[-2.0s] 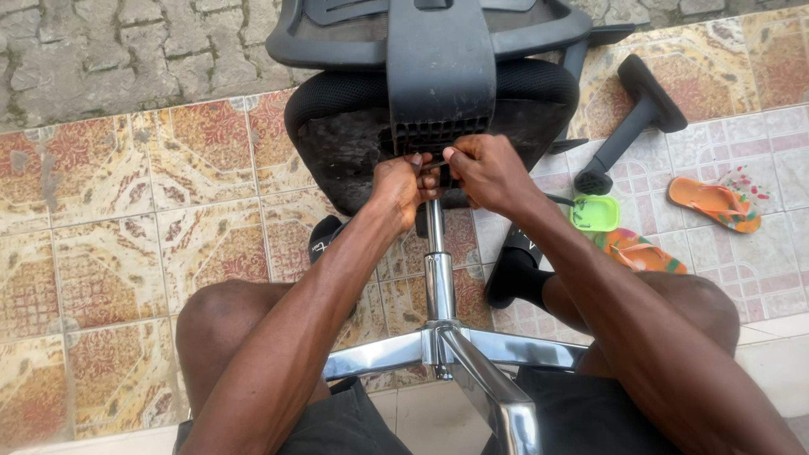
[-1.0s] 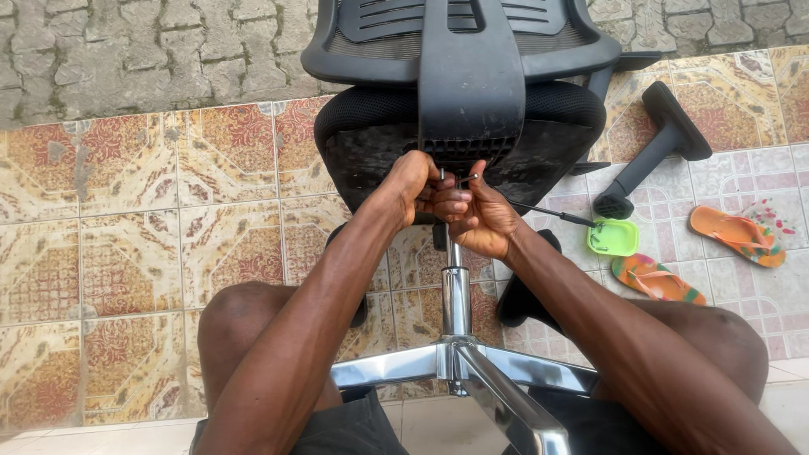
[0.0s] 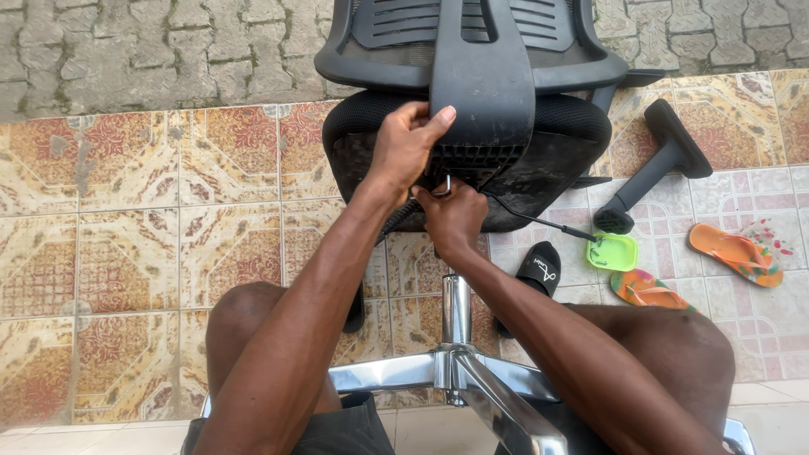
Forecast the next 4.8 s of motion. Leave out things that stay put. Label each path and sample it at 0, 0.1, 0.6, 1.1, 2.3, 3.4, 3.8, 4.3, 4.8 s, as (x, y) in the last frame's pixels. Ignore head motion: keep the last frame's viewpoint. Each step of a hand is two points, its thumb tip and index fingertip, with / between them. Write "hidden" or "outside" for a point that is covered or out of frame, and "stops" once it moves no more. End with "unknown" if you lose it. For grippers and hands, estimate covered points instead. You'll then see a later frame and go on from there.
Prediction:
silver L-shaped hex key: (445, 188) (447, 189) (434, 196) (485, 223) (444, 193) stops
left hand: (452, 113)/(437, 109) (455, 114)/(450, 117) (457, 96)/(462, 100) (457, 112)/(459, 112) (461, 96)/(464, 116) (447, 80)/(457, 96) (461, 91)/(467, 113) (457, 91)/(455, 109) (452, 97)/(449, 122)
right hand: (415, 189)/(430, 198) (421, 191)/(437, 198) (423, 198)/(417, 201) (479, 227)/(498, 239) (442, 200)/(443, 204) (447, 201)/(446, 204) (450, 202)/(447, 200) (453, 202)/(451, 198) (451, 195)/(447, 196)

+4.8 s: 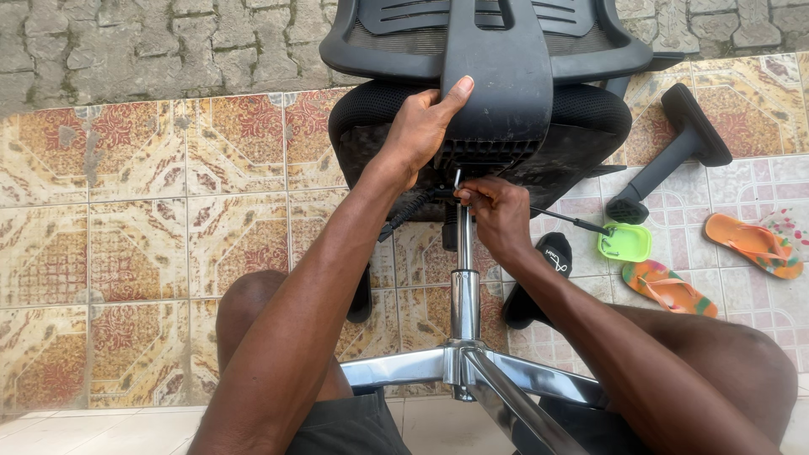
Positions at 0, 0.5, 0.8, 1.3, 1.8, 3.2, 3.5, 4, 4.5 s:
left hand: (468, 84)/(463, 110) (485, 96)/(463, 110) (449, 185)/(429, 193) (458, 176)/(457, 185) (455, 173)/(455, 183) (450, 175)/(453, 184) (446, 171)/(447, 185) (432, 168)/(425, 189) (438, 188)/(424, 190)
right hand: (464, 187)/(459, 187) (469, 188)/(460, 189) (475, 190)/(468, 186) (481, 191)/(469, 188) (471, 182)/(480, 179) (481, 164)/(462, 189) (484, 169)/(450, 186) (432, 175)/(441, 196) (454, 191)/(451, 191)

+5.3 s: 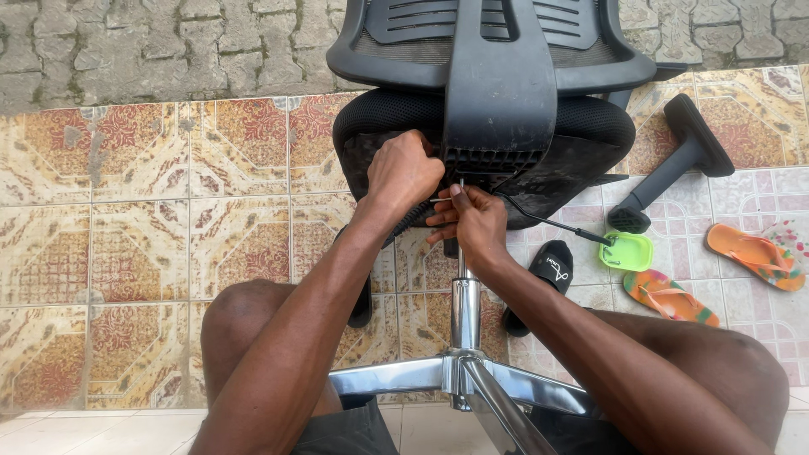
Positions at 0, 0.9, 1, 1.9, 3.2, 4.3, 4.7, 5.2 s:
silver L-shaped hex key: (449, 197) (418, 227) (419, 240) (465, 235) (466, 218) (461, 198) (461, 194) (456, 200)
black office chair with chrome base: (487, 161) (478, 159) (476, 159) (476, 154) (479, 177) (479, 140) stops
left hand: (425, 168)/(422, 151) (454, 89)/(463, 111) (457, 86)/(461, 107) (463, 68)/(469, 84) (468, 85)/(477, 109) (466, 37)/(441, 60) (466, 42)/(442, 62) (466, 46)/(451, 65)
right hand: (454, 186)/(441, 195) (430, 228)/(420, 235) (416, 241)/(405, 242) (467, 241)/(474, 251) (470, 225)/(477, 233) (467, 208)/(466, 211) (468, 207)/(471, 211) (461, 212)/(462, 214)

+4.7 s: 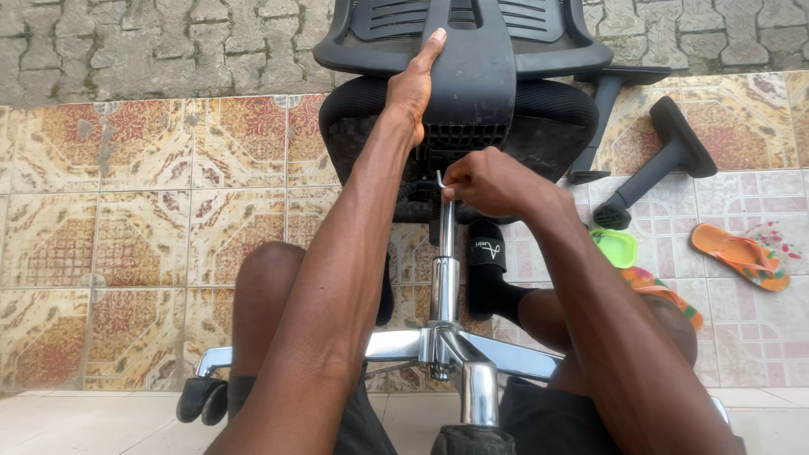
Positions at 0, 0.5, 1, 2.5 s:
left hand: (445, 42)/(428, 64) (445, 46)/(436, 67) (442, 52)/(434, 71) (444, 56)/(436, 101)
right hand: (447, 195)/(451, 200) (441, 200)/(443, 204) (437, 191)/(441, 192) (446, 182)/(441, 187)

